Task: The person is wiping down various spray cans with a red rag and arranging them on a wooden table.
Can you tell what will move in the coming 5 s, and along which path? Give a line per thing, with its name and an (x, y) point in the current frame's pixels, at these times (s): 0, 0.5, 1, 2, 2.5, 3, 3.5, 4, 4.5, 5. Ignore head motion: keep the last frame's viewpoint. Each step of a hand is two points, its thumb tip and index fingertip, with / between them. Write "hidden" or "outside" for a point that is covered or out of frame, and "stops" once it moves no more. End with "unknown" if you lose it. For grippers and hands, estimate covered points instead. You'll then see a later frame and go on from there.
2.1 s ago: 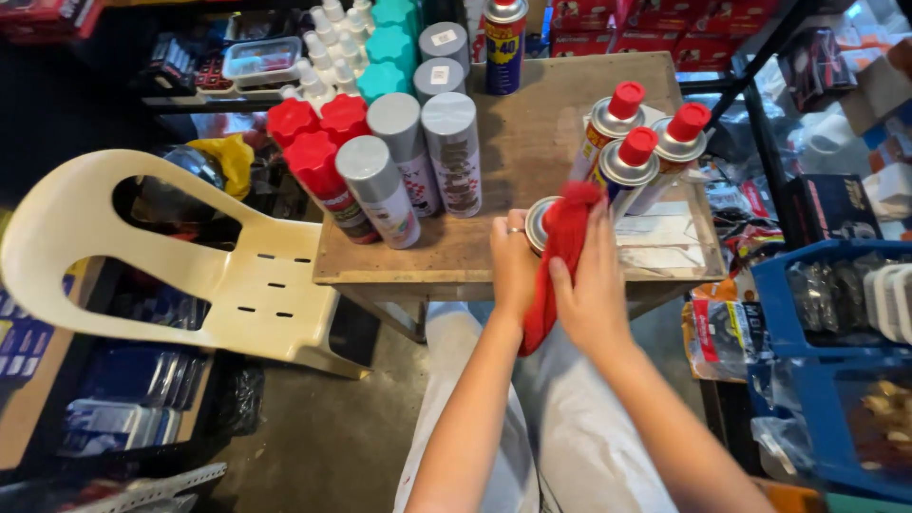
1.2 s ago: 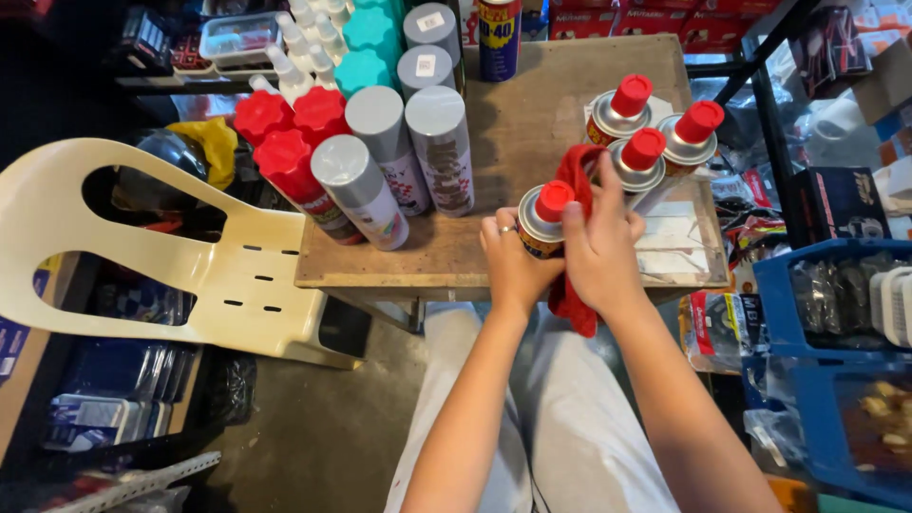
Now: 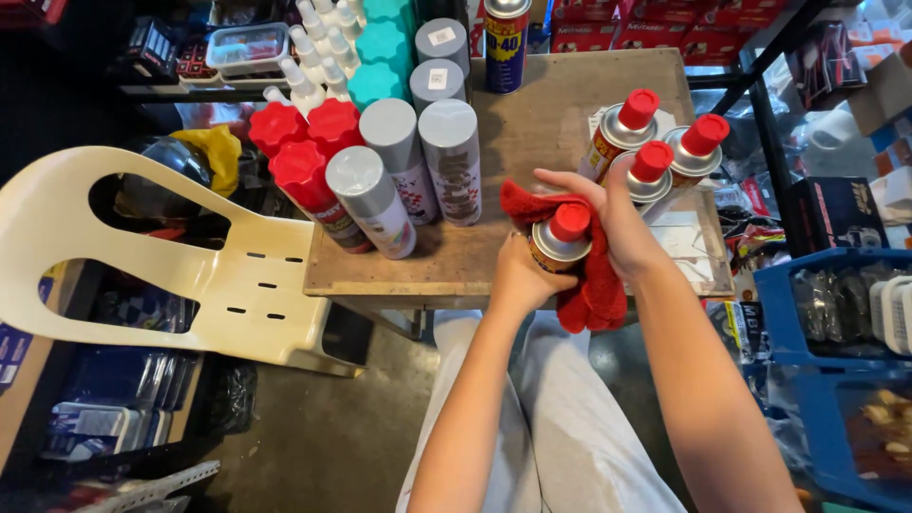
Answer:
WD-40 spray can with red cap: (557, 245) (550, 239) (566, 253) (559, 261) (557, 246) (604, 237) (546, 234) (543, 235) (526, 228) (531, 234)
red rag: (596, 271) (571, 274) (603, 267) (586, 291) (582, 288) (602, 308) (593, 214) (583, 262) (562, 242) (557, 279)
left hand: (580, 281)/(544, 232) (571, 266)/(541, 227) (577, 292)/(564, 240) (580, 269)/(533, 245) (575, 284)/(578, 202) (621, 275)/(591, 212) (576, 240)/(531, 213) (590, 247)/(531, 209) (565, 243)/(515, 214) (559, 271)/(538, 196)
right hand: (637, 161)/(535, 173) (613, 260)/(598, 221) (562, 137)/(510, 223) (633, 289)/(609, 226) (643, 250)/(606, 201) (674, 241)/(636, 198) (573, 253)/(582, 200) (597, 260)/(585, 215) (534, 266)/(556, 228) (580, 264)/(573, 231)

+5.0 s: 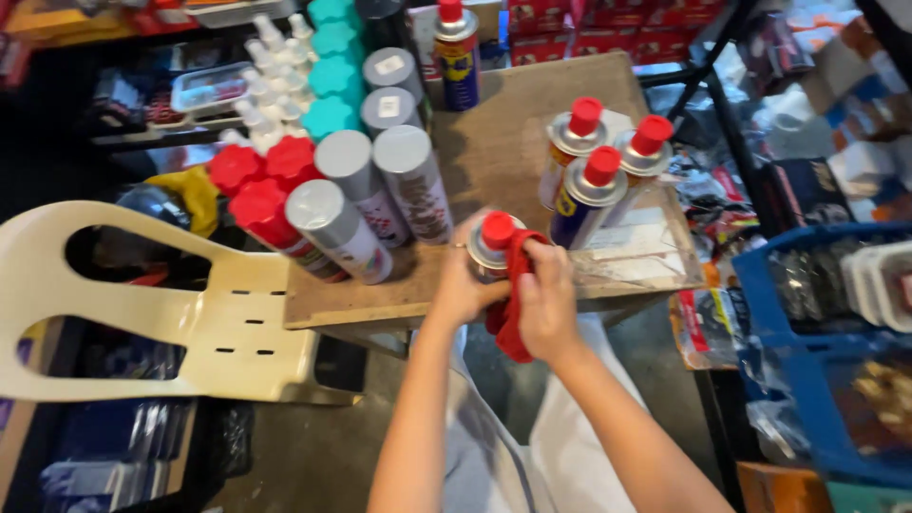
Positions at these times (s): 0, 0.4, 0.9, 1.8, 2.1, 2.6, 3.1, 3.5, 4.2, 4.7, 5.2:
WD-40 spray can with red cap: (490, 251) (503, 279) (489, 261) (496, 265) (493, 261) (497, 261) (499, 263) (497, 260) (509, 268) (491, 256) (502, 259)
red rag: (513, 292) (538, 299) (510, 287) (528, 296) (522, 272) (539, 293) (534, 299) (522, 257) (540, 301) (514, 296) (532, 296)
left hand: (520, 284)/(493, 215) (531, 281)/(473, 263) (518, 276)/(466, 254) (532, 285)/(481, 244) (532, 280)/(478, 242) (539, 280)/(483, 240) (537, 283)/(486, 240) (537, 306)/(484, 244) (531, 298)/(484, 245) (525, 278)/(457, 244) (521, 296)/(475, 239)
right hand: (532, 277)/(524, 245) (544, 268)/(541, 252) (504, 291)/(513, 276) (542, 252)/(531, 239) (529, 287)/(519, 242) (549, 202)/(509, 177) (558, 246)/(505, 219) (520, 302)/(520, 228) (568, 211)/(477, 213) (537, 294)/(516, 237) (553, 268)/(520, 221)

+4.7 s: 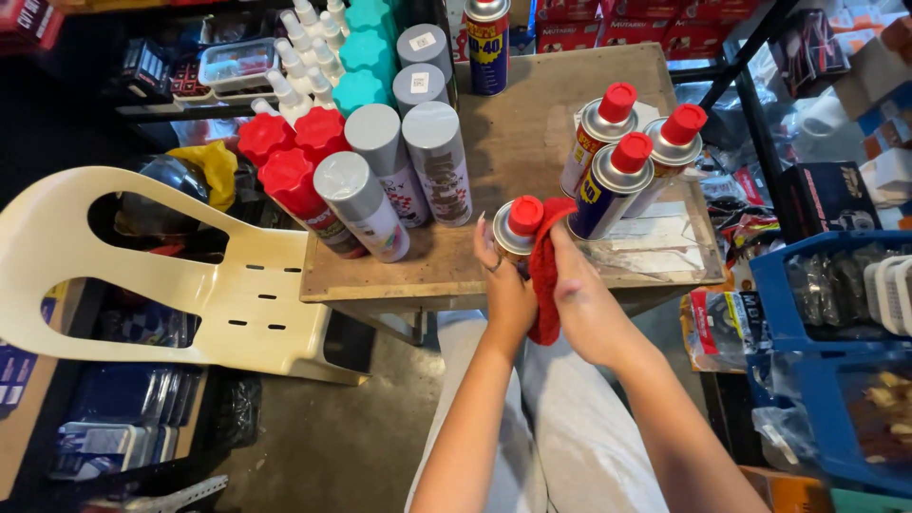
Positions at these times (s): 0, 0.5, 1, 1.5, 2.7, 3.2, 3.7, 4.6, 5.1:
WD-40 spray can with red cap: (517, 234) (528, 238) (529, 240) (530, 237) (541, 242) (533, 241) (534, 231) (535, 238) (538, 240)
red rag: (544, 271) (561, 273) (564, 272) (576, 270) (575, 276) (565, 276) (570, 263) (587, 274) (573, 288)
left hand: (550, 258)/(483, 220) (545, 276)/(502, 216) (568, 255)/(507, 208) (562, 254)/(516, 218) (563, 274)/(535, 212) (545, 284)/(521, 186) (557, 263)/(510, 206) (565, 267)/(525, 196) (569, 273)/(522, 197)
right hand: (571, 267)/(547, 212) (587, 243)/(551, 198) (586, 244)/(550, 208) (586, 201)/(538, 203) (599, 225)/(565, 221) (566, 253)/(569, 233) (546, 269)/(572, 233) (560, 173)/(531, 162) (579, 196)/(526, 192)

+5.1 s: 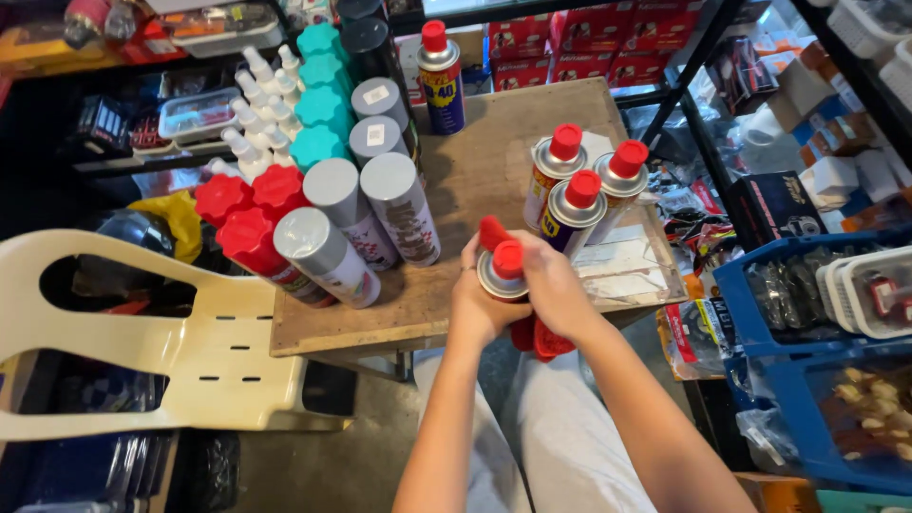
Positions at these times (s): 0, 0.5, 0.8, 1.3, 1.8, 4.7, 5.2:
WD-40 spray can with red cap: (503, 276) (513, 282) (522, 279) (542, 310) (539, 311) (514, 267) (512, 265)
red rag: (539, 325) (544, 303) (547, 313) (578, 320) (556, 335) (529, 331) (526, 330)
left hand: (535, 308)/(485, 235) (532, 317)/(487, 265) (546, 309)/(516, 252) (556, 338)/(530, 280) (554, 334)/(523, 281) unknown
right hand: (535, 237)/(486, 233) (561, 265)/(526, 244) (572, 304)/(540, 260) (602, 246)/(536, 293) (568, 268)/(535, 280) (487, 283)/(535, 237) (483, 285)/(532, 237)

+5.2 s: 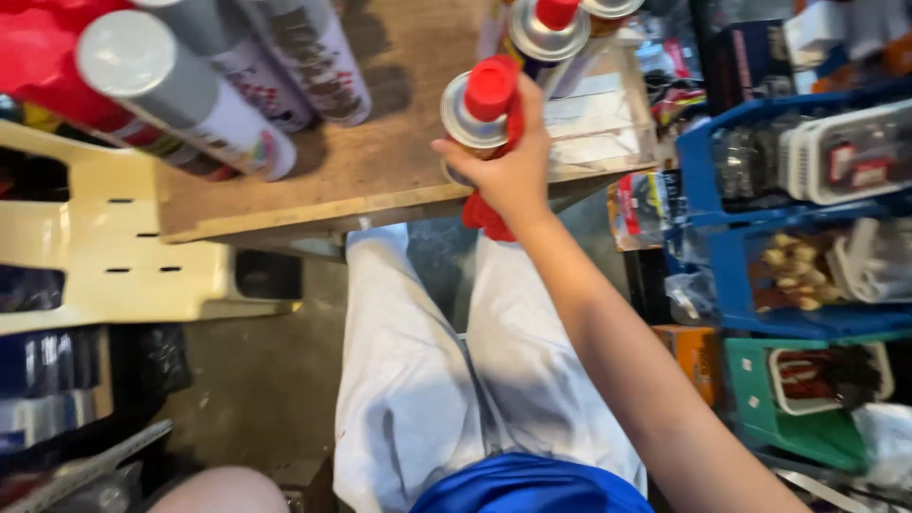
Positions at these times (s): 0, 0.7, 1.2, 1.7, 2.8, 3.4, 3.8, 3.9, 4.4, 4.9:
WD-40 spray can with red cap: (476, 117) (477, 124) (481, 149) (494, 169) (475, 140) (473, 145) (467, 146) (465, 147) (461, 151) (448, 154)
red rag: (492, 207) (493, 207) (515, 179) (530, 196) (510, 188) (497, 196) (487, 199) (485, 200) (489, 180) (468, 181)
right hand: (437, 145)/(506, 73) (442, 144)/(510, 70) (545, 177)/(517, 115) (506, 27)/(449, 154) (560, 67)/(477, 77) (548, 87)/(479, 89) (541, 89)/(469, 95) (539, 89)/(467, 98) (519, 131)/(494, 109) (442, 221)/(468, 174)

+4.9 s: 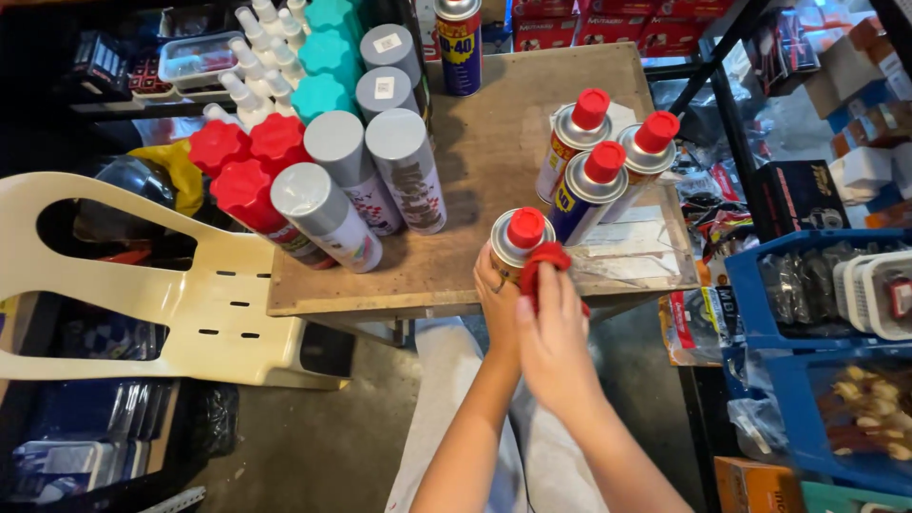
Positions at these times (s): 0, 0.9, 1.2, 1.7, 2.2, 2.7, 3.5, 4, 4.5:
red rag: (543, 268) (616, 338) (606, 285) (603, 259) (574, 263) (583, 276) (577, 307) (541, 290) (547, 297)
left hand: (526, 281)/(486, 246) (537, 277)/(475, 208) (548, 265)/(503, 183) (528, 260)/(493, 235) (581, 273)/(550, 224) (565, 258)/(572, 256) (530, 270)/(495, 193) (542, 268)/(508, 216) (539, 281)/(513, 219)
right hand: (521, 299)/(541, 263) (662, 268)/(642, 256) (643, 234)/(636, 210) (643, 236)/(627, 235) (590, 278)/(597, 228) (589, 278)/(623, 217) (590, 229)/(581, 206) (545, 238)/(538, 206) (547, 248)/(539, 209)

